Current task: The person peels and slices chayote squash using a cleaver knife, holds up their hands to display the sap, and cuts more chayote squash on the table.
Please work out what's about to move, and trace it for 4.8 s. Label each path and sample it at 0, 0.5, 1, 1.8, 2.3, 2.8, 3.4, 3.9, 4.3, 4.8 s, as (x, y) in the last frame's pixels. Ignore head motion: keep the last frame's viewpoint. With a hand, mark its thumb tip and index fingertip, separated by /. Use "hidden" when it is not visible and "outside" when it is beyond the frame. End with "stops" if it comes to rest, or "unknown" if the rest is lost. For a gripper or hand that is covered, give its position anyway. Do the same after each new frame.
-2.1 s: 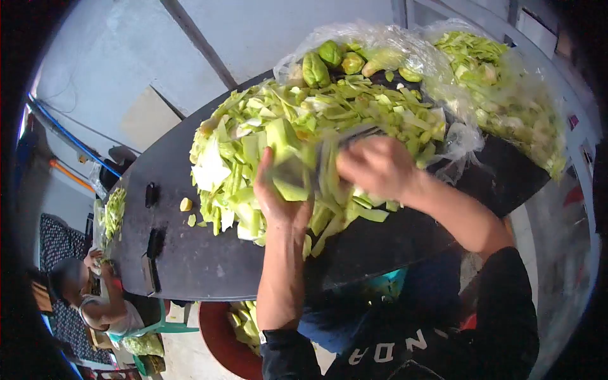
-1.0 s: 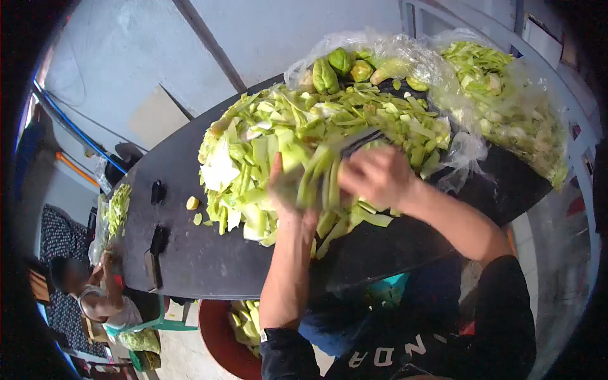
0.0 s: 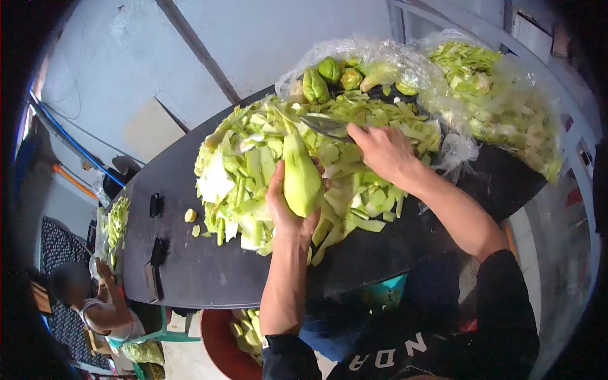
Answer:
cleaver with striped blade: (331, 128) (306, 207) (309, 201) (309, 208) (324, 152) (307, 198) (360, 103) (338, 133) (324, 155) (314, 162)
peeled chayote: (301, 178) (287, 171) (293, 168) (288, 172) (295, 182) (291, 171) (277, 169) (304, 137) (307, 148) (305, 160)
left hand: (278, 163)/(299, 150) (261, 169)/(288, 153) (267, 163)/(295, 155) (264, 167)/(290, 149) (267, 165)/(294, 152) (268, 167)/(293, 149) (250, 160)/(268, 148) (276, 129)/(288, 111) (273, 130)/(285, 123) (266, 137)/(274, 130)
right hand: (365, 145)/(361, 140) (334, 203)/(335, 201) (344, 186)/(343, 185) (338, 193)/(339, 192) (351, 161)/(347, 157) (343, 183)/(342, 181) (375, 120)/(377, 110) (364, 155)/(374, 154) (352, 175)/(355, 162) (342, 181)/(348, 176)

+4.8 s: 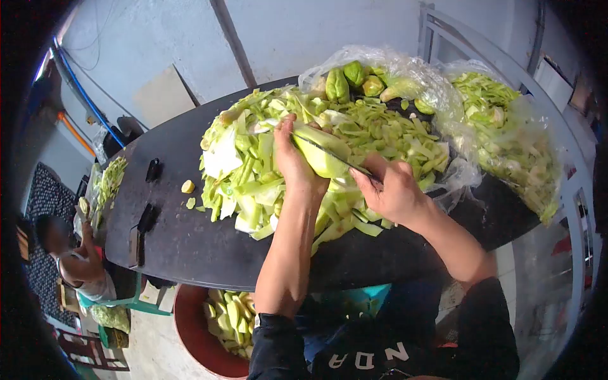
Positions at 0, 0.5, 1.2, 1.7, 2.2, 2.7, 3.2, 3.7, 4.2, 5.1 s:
cleaver with striped blade: (333, 155) (338, 158) (358, 143) (355, 143) (357, 138) (374, 109) (357, 118) (361, 184) (352, 175) (407, 108)
peeled chayote: (321, 152) (326, 154) (332, 162) (333, 166) (343, 163) (367, 141) (377, 143) (360, 151) (356, 155) (315, 136)
left hand: (289, 122)/(297, 117) (293, 124)/(304, 121) (296, 133)/(308, 135) (287, 137)/(304, 142) (297, 141)/(314, 145) (370, 152)/(366, 140) (378, 150)/(374, 139) (328, 131)/(356, 130) (312, 129)/(352, 128) (286, 130)/(310, 121)
right hand: (355, 179)/(362, 174) (354, 181)/(356, 164) (352, 192)/(358, 165) (346, 192)/(351, 165) (343, 187)/(349, 161) (363, 176)/(369, 159) (362, 179)/(367, 155) (355, 189)/(359, 169) (351, 178)/(357, 173) (410, 114)/(417, 131)

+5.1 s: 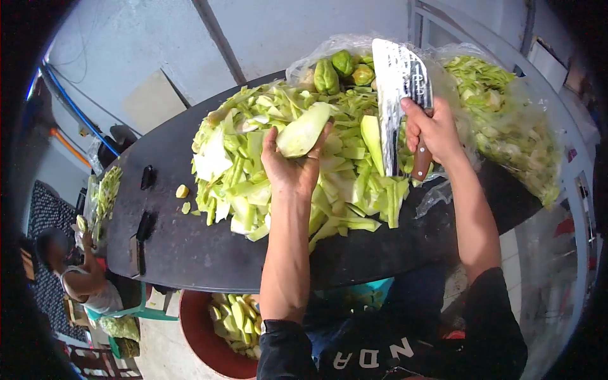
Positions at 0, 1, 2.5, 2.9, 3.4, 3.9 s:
cleaver with striped blade: (399, 95) (358, 141) (361, 128) (359, 133) (374, 104) (306, 190)
peeled chayote: (304, 131) (304, 130) (336, 140) (337, 147) (296, 137) (269, 153)
left hand: (272, 127)/(298, 116) (278, 117)/(301, 105) (311, 121)/(336, 110) (312, 122)/(341, 114) (264, 133)/(288, 109) (229, 162)/(253, 131)
right hand: (402, 101)/(411, 118) (366, 138)/(384, 155) (367, 131)/(380, 150) (365, 135)/(375, 145) (375, 125)/(383, 138) (339, 204)/(338, 195)

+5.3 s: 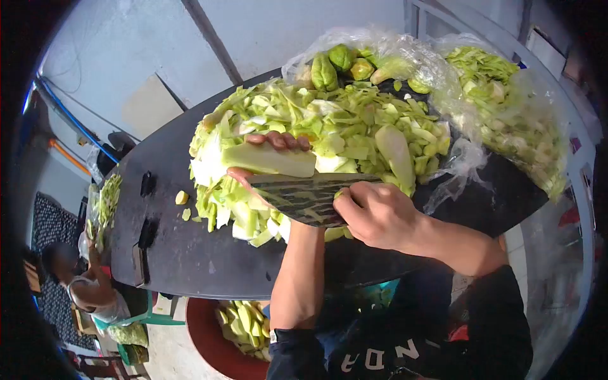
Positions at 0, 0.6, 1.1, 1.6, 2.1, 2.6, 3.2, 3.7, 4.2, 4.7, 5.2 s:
cleaver with striped blade: (309, 196) (309, 189) (309, 185) (307, 180) (335, 143) (378, 106) (422, 80) (455, 71) (460, 70) (344, 158) (315, 181)
peeled chayote: (271, 159) (285, 158) (287, 154) (299, 153) (308, 152) (289, 149) hidden hidden hidden hidden hidden
peeled chayote half: (395, 157) (395, 157) (395, 157) (395, 157) (395, 157) (395, 157) (395, 157) (411, 162) (378, 99) (277, 144) (268, 153)
left hand: (224, 176)/(256, 142) (231, 178)/(270, 144) (234, 167)/(278, 139) (245, 169)/(292, 140) (267, 132)/(308, 113) (254, 139)/(285, 118) (198, 335)/(199, 320) (386, 167)/(411, 143) (359, 98)/(370, 94) (250, 139)/(278, 123) (250, 152)/(275, 138)
right hand: (346, 211)/(345, 202) (345, 210)/(345, 198) (346, 208)/(345, 194) (346, 203)/(344, 184) (360, 168)/(364, 165) (384, 123)/(388, 130) (424, 89)/(429, 101) (453, 79)/(455, 87) (456, 80)/(459, 88) (381, 170)/(382, 165) (348, 179)/(348, 175)

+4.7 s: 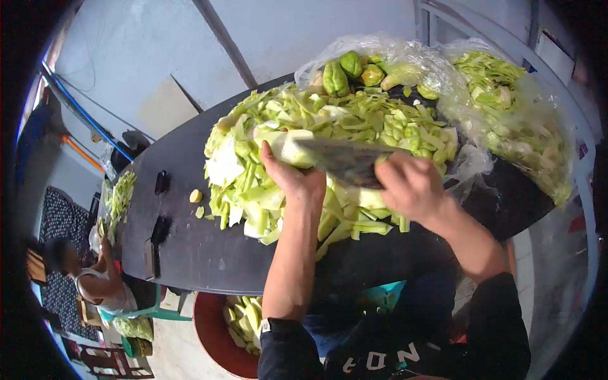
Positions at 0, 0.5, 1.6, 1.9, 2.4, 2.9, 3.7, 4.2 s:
cleaver with striped blade: (350, 161) (323, 183) (350, 134) (362, 142) (359, 156) (355, 154) (359, 154) (361, 155)
peeled chayote half: (288, 147) (279, 156) (285, 158) (284, 152) (299, 154) (307, 156) (320, 159) (327, 161)
left hand: (263, 142)/(289, 128) (263, 154)/(287, 142) (250, 156)/(275, 138) (246, 150)/(280, 128) (257, 144)/(301, 122) (266, 143)/(302, 121) (283, 142)/(321, 123) (281, 143)/(317, 122)
right hand: (384, 174)/(385, 169) (354, 182)/(354, 177) (380, 149)/(378, 144) (371, 162)/(385, 163) (372, 167)/(388, 181) (369, 169)/(382, 182) (370, 170)/(388, 183) (372, 167)/(388, 179)

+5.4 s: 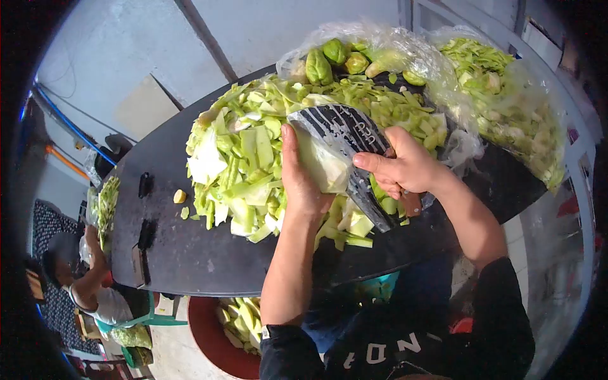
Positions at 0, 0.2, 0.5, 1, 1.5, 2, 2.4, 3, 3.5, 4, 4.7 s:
cleaver with striped blade: (344, 147) (344, 145) (319, 162) (306, 198) (303, 190) (300, 188) (300, 186) (296, 184) (297, 180) (289, 163) (301, 158)
peeled chayote half: (320, 160) (316, 163) (256, 155) (258, 161) (270, 157) (272, 156) (274, 153) (273, 154) (278, 150) (279, 147) (285, 140)
left hand: (281, 127)/(324, 115) (277, 124)/(322, 114) (217, 160)/(250, 130) (216, 174)/(246, 143) (226, 172)/(263, 142) (227, 173)/(265, 140) (227, 171)/(263, 139) (228, 171)/(266, 139) (233, 165)/(272, 137) (233, 151)/(278, 131) (247, 147)/(281, 119)
right hand: (355, 161)/(372, 169) (365, 153)/(381, 159) (358, 178)/(362, 172) (345, 210)/(343, 200) (338, 202)/(339, 194) (336, 204)/(338, 197) (335, 203)/(337, 194) (332, 202)/(334, 191) (336, 199)/(333, 186) (332, 186)/(332, 173) (345, 176)/(343, 168)

